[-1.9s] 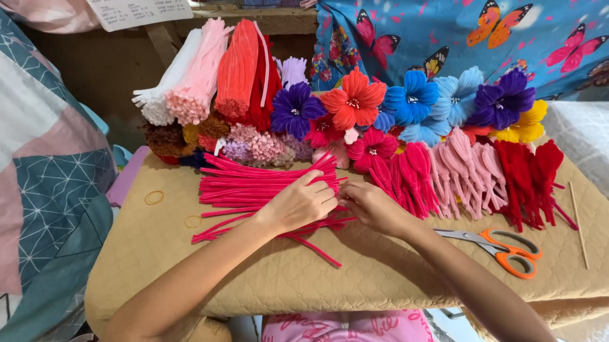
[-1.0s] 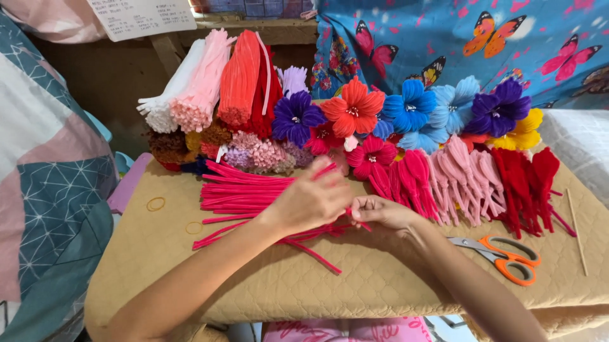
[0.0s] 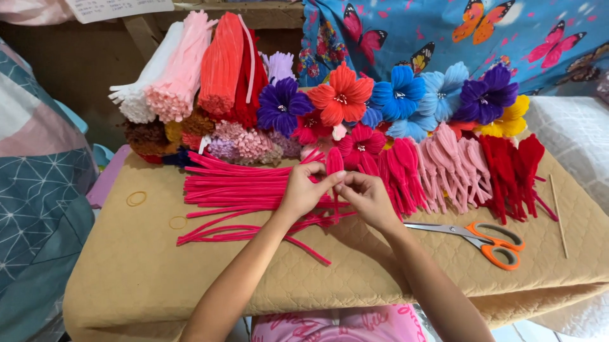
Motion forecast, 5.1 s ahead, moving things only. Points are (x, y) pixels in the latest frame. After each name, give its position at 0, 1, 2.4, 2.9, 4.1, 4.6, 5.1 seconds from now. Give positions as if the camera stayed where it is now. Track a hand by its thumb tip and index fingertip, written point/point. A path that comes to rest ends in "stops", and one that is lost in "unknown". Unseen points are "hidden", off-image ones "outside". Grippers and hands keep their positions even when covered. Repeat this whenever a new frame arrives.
hot pink pipe-cleaner petal: (335, 168) (355, 185) (371, 178) stops
hot pink pipe cleaner: hidden hidden hidden (329, 166) (293, 140) (334, 140) (327, 186)
left hand: (343, 175)/(337, 181) (277, 137)/(274, 128) (290, 144)/(293, 138) (319, 174)/(325, 164) (235, 134)/(242, 121) (269, 142)/(278, 130) (324, 162)/(331, 163)
right hand: (336, 189)/(335, 189) (352, 166)/(349, 161) (301, 208)/(304, 202) (339, 169)/(334, 165) (365, 149)/(364, 145) (400, 136)/(402, 143) (331, 168)/(337, 161)

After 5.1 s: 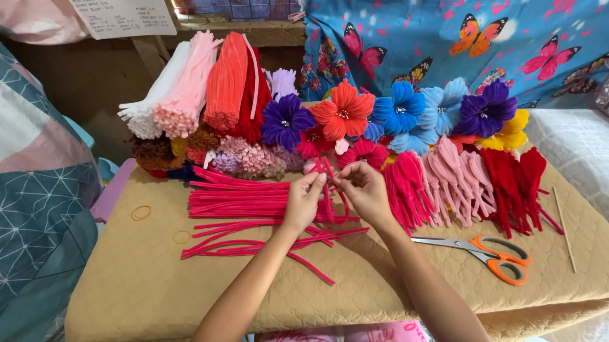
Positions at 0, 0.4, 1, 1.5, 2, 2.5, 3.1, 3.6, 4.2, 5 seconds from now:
hot pink pipe cleaner: (330, 198) (331, 199) (329, 200) (305, 174) (297, 172) (296, 171) (293, 171) (291, 173) (314, 196) (315, 193)
left hand: (327, 174)/(334, 175) (334, 175)/(342, 184) (331, 171)/(341, 169) (284, 163)/(293, 157) (269, 163)/(276, 154) (269, 161)/(276, 152) (270, 160)/(277, 153) (268, 160)/(277, 153) (313, 167)/(318, 170) (310, 168)/(317, 162)
right hand: (334, 180)/(340, 173) (331, 182)/(345, 177) (331, 182)/(350, 179) (315, 199)/(326, 171) (317, 196)/(322, 180) (320, 196)/(323, 182) (319, 196)/(322, 182) (320, 193)/(320, 190) (331, 192)/(321, 187) (320, 204)/(311, 198)

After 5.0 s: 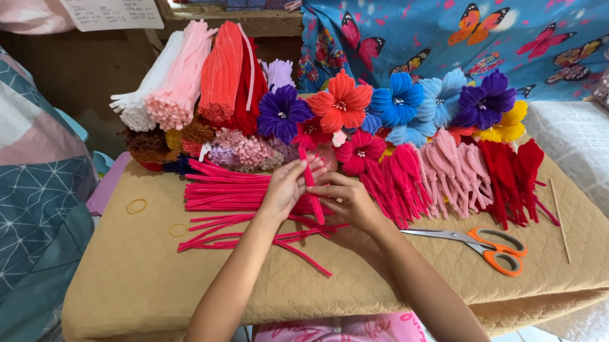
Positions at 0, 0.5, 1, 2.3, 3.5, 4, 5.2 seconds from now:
hot pink pipe cleaner: (311, 186) (311, 173) (319, 181) (313, 180) (309, 175) (303, 162) (287, 163)
left hand: (306, 161)/(313, 155) (303, 155)/(316, 141) (323, 166)/(327, 152) (309, 160)/(314, 146) (296, 160)/(296, 147) (306, 168)/(310, 155) (303, 155)/(306, 152)
right hand: (316, 196)/(307, 190) (312, 201)/(309, 192) (319, 194)/(321, 197) (315, 189)/(307, 183) (318, 190)/(317, 191) (319, 187)/(316, 180) (326, 181)/(320, 178)

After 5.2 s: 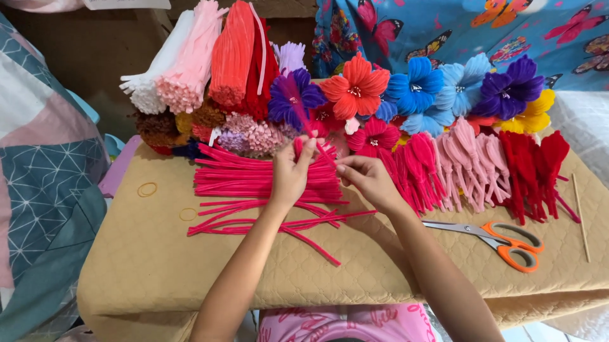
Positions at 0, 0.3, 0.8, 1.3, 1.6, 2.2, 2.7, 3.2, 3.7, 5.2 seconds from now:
hot pink pipe cleaner: (299, 148) (278, 143) (257, 145) (272, 147) (302, 153) (321, 165) (295, 155) (278, 154) (298, 153) (326, 168)
hot pink pipe cleaner: (306, 125) (292, 133) (315, 131) (342, 131) (352, 187) (346, 191) (320, 153) (304, 147) (318, 153) (357, 169)
left hand: (314, 141)/(318, 138) (289, 129)/(295, 120) (253, 124)/(259, 115) (277, 131)/(282, 124) (321, 145)/(323, 143) (344, 161)/(340, 159) (308, 142)/(312, 142) (285, 136)/(289, 130) (317, 140)/(317, 139) (346, 170)/(346, 173)
right hand: (337, 168)/(332, 165) (334, 177)/(331, 172) (384, 139)/(383, 140) (410, 128)/(407, 134) (374, 139)/(379, 134) (343, 164)/(352, 146) (331, 173)/(342, 149) (333, 168)/(337, 160) (329, 180)/(329, 173) (384, 136)/(374, 136)

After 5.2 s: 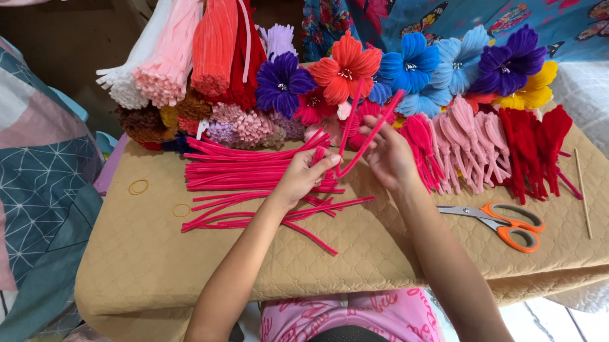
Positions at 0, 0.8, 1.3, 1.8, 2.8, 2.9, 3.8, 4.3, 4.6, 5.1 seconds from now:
hot pink pipe cleaner: (318, 157) (306, 156) (307, 154) (307, 155) (313, 149) (315, 150) (324, 147) (329, 151) (329, 150) (329, 156)
hot pink pipe cleaner: (350, 157) (383, 187) (385, 184) (386, 186) (387, 186) (388, 187) (377, 200) (381, 207) stops
left hand: (338, 159)/(339, 161) (308, 136)/(320, 135) (308, 138)/(319, 135) (309, 136)/(323, 133) (312, 137)/(321, 132) (315, 138)/(325, 134) (322, 139)/(332, 153) (325, 142)/(335, 157) (326, 143)/(336, 156) (323, 152)/(330, 167)
right hand: (378, 121)/(367, 121) (348, 167)/(338, 168) (350, 164)/(345, 167) (349, 166)/(348, 170) (350, 164)/(347, 169) (351, 165)/(347, 170) (338, 161)/(335, 159) (340, 159)/(339, 163) stops

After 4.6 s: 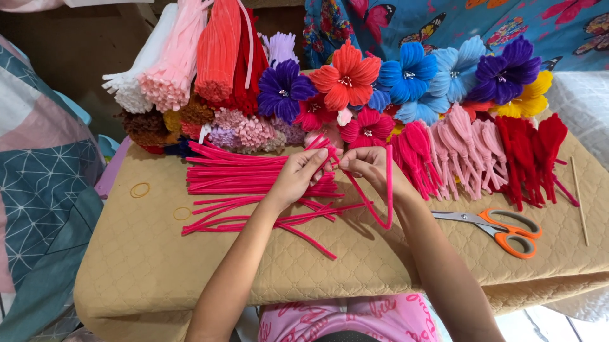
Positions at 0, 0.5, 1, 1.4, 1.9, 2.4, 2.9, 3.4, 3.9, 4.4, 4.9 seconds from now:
hot pink pipe cleaner: (329, 155) (329, 161) (329, 160) (328, 187) hidden hidden hidden hidden hidden hidden hidden
hot pink pipe cleaner: (382, 211) (380, 209) (356, 212) (371, 158) (343, 167) (327, 172) (320, 177) (388, 162) (389, 162) (327, 163) (343, 155)
left hand: (326, 148)/(336, 160) (323, 156)/(330, 171) (330, 164)/(332, 179) (332, 182)/(334, 191) (317, 174)/(319, 185) (316, 179)/(309, 190) (313, 179)/(310, 194) (321, 178)/(325, 184) (324, 180)/(324, 183) (322, 166)/(319, 170) (318, 160)/(318, 167)
right hand: (337, 164)/(338, 168) (337, 166)/(335, 168) (333, 158)/(333, 149) (396, 121)/(393, 122) (346, 157)/(349, 141) (323, 180)/(318, 164) (326, 179)/(321, 176) (332, 175)/(330, 175) (332, 176)/(329, 176) (331, 169)/(330, 158) (332, 166)/(334, 165)

